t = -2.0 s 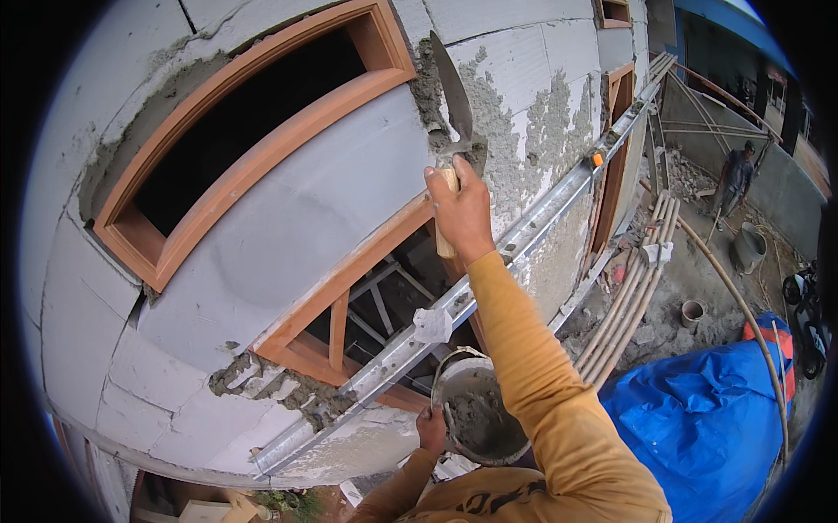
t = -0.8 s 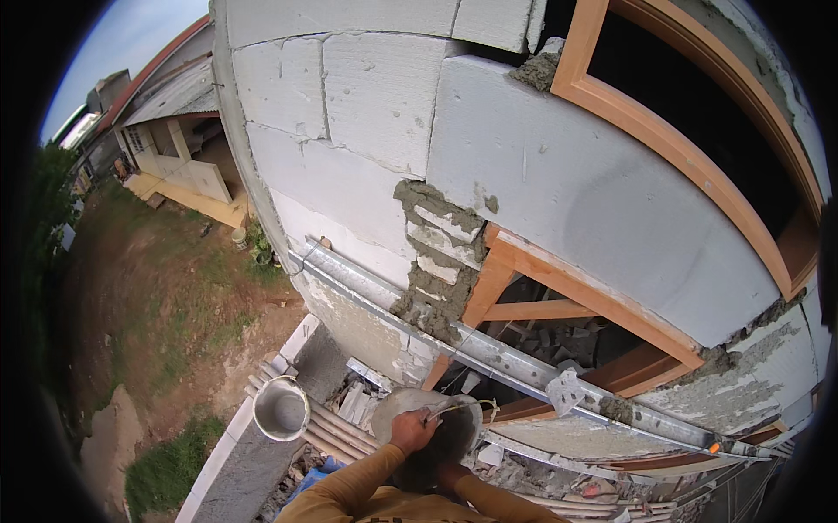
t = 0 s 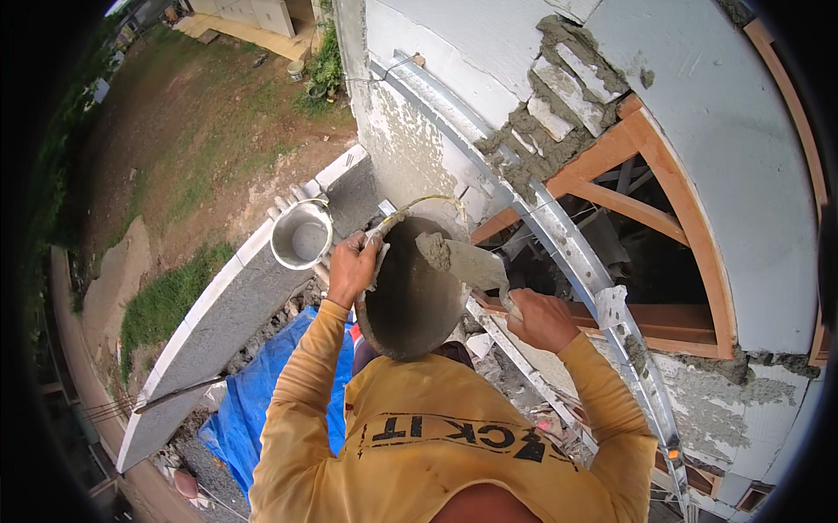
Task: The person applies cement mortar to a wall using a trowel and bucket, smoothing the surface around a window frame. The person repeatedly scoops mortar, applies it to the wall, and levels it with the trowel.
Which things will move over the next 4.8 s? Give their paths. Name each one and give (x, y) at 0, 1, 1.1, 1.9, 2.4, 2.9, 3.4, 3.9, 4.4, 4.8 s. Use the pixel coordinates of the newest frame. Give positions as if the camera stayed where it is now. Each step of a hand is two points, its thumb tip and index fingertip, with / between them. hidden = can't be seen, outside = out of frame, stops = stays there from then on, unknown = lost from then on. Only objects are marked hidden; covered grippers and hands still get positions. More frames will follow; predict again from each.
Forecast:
steel trowel with wooden handle: (477, 269) (388, 305) (387, 299) hidden hidden hidden hidden hidden (678, 116) (442, 201)
mortar bucket with yellowish handle: (410, 286) (385, 269) (383, 263) (408, 213) (407, 220) (409, 232) (398, 236) (391, 241) (420, 232) (408, 213)
left hand: (377, 237)/(369, 254) (361, 229)/(356, 242) (358, 226)/(353, 240) (349, 186)/(351, 201) (352, 193)/(354, 203) (361, 204)/(365, 210) (352, 209)/(356, 212) (346, 211)/(347, 222) (370, 202)/(375, 207) (366, 161)/(375, 165)
right hand: (513, 319)/(518, 301) (419, 319)/(418, 302) (419, 320)/(416, 300) unknown

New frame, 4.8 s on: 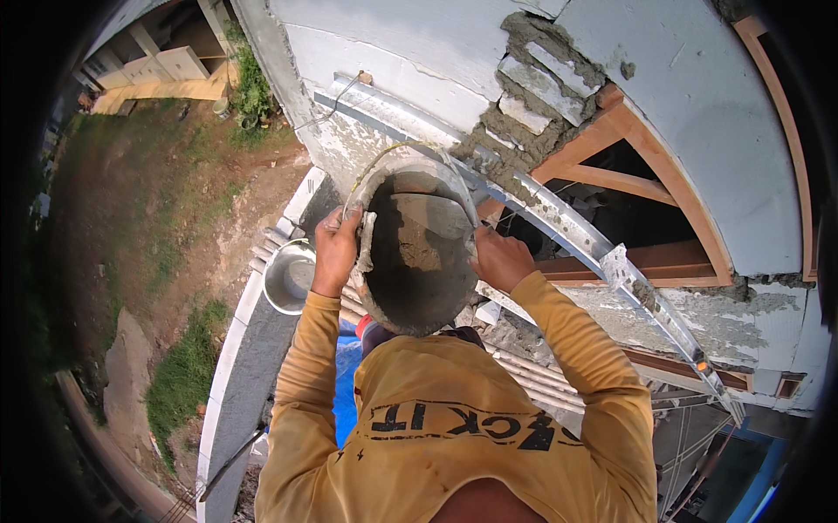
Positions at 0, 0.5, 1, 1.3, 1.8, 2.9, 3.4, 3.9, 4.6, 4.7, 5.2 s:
steel trowel with wooden handle: (439, 218) (416, 245) (374, 264) (450, 206) hidden (575, 137) hidden outside (393, 216) (378, 223) (410, 209)
mortar bucket with yellowish handle: (416, 246) (398, 245) (394, 227) (400, 215) (388, 227) (440, 238) (402, 238) (379, 239) (365, 239) (363, 228) (384, 222)
left hand: (358, 208)/(366, 207) (350, 201)/(348, 214) (318, 207)/(328, 205) (316, 210)/(325, 205) (321, 217)/(327, 229) (379, 218)/(386, 225) (346, 224)/(351, 233) (323, 228)/(329, 235) (326, 193)/(326, 206) (319, 179)/(323, 189) (362, 183)/(354, 198)
right hand: (478, 254)/(488, 246) (446, 250)/(446, 245) (415, 293)/(413, 277) (502, 262)/(501, 233) (776, 131)/(754, 113) (591, 227)/(597, 207) (669, 1)/(661, 13) (606, 5)/(617, 25) (417, 253)/(423, 240) (397, 252)/(400, 239) (428, 238)/(427, 228)

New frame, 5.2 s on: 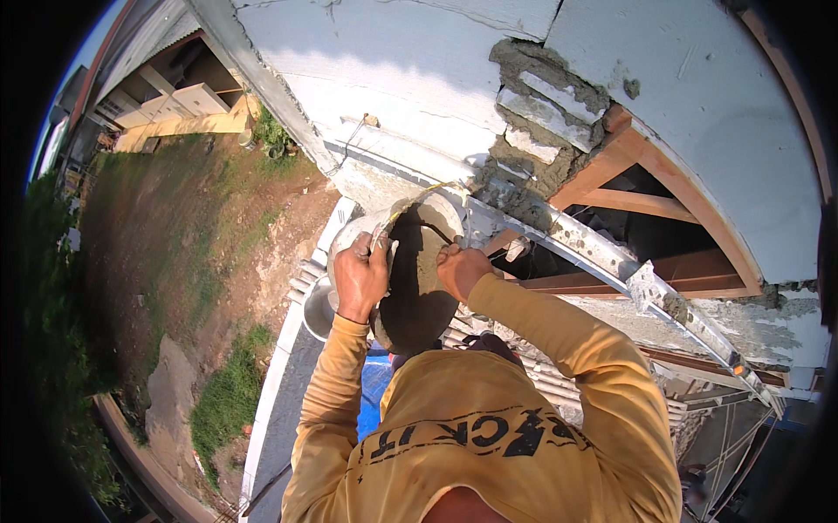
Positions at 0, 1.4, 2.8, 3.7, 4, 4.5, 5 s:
steel trowel with wooden handle: (432, 248) (666, 211) (585, 168) (570, 144) (593, 118) (556, 189) (534, 209)
mortar bucket with yellowish handle: (403, 272) (401, 286) (406, 301) (405, 300) (404, 300) (407, 288) (431, 269)
left hand: (378, 237)/(373, 250) (345, 281)/(350, 284) (354, 298)/(361, 304) (355, 296)/(361, 305) (353, 296)/(359, 307) (358, 287)/(365, 293) (378, 270)/(385, 271)
right hand: (452, 276)/(451, 265) (709, 272)/(699, 263) (649, 223)/(646, 205) (614, 209)/(621, 186) (652, 189)/(655, 163) (593, 254)/(603, 241) (566, 249)/(569, 229)

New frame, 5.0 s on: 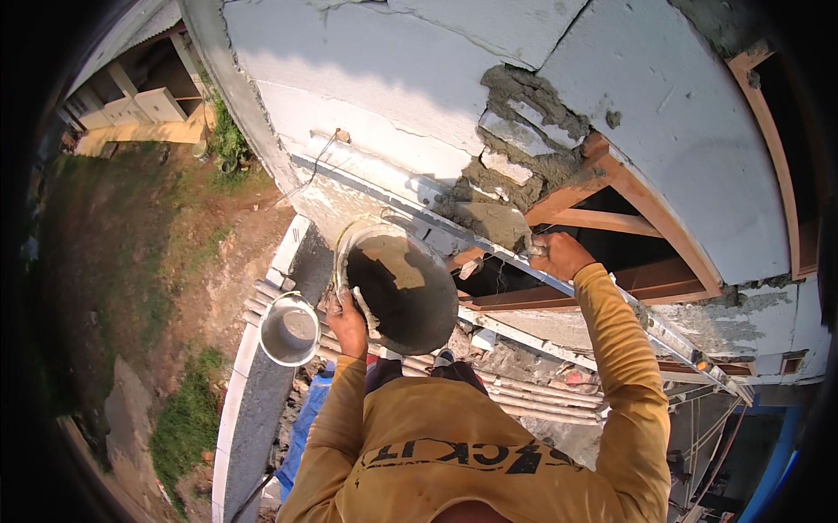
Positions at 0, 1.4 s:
right hand: (533, 264)/(534, 246) (428, 348)/(427, 331)

